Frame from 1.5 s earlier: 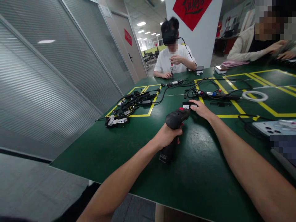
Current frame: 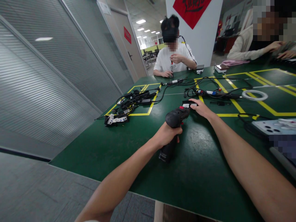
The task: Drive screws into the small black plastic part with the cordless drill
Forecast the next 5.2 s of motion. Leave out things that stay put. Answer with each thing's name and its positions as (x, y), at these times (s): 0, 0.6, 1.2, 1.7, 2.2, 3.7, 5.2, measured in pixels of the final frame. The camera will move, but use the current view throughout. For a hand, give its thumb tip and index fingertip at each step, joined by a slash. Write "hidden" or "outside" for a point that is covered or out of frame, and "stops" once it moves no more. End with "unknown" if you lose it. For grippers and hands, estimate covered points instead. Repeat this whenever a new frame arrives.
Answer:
black cordless drill: (173, 126) (174, 127) (174, 127) (174, 127) (174, 127) (187, 149) (184, 151)
left hand: (183, 132)/(183, 127) (183, 132)/(183, 127) (183, 132)/(183, 127) (184, 132)/(184, 127) (184, 132)/(184, 128) (185, 165)/(187, 142) (188, 113)/(189, 107)

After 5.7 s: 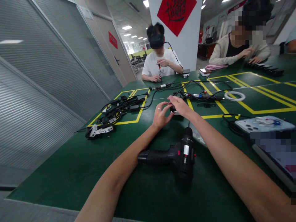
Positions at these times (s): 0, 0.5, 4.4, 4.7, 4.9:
small black plastic part with white tape: (177, 111) (178, 112) (77, 176) (73, 178) (73, 178)
left hand: (173, 113)/(172, 106) (175, 116)/(177, 111) (96, 145)/(88, 149) unknown
right hand: (169, 97)/(167, 102) (179, 97)/(177, 102) (193, 107)/(189, 110) (181, 112)/(176, 106) (162, 125)/(155, 117)

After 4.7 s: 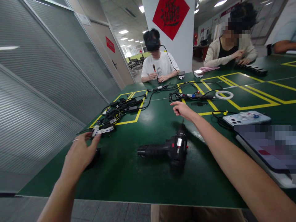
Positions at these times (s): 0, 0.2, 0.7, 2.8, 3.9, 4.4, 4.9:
right hand: (175, 110)/(171, 105) (158, 122)/(152, 115) (156, 132)/(148, 118) (185, 110)/(180, 110) stops

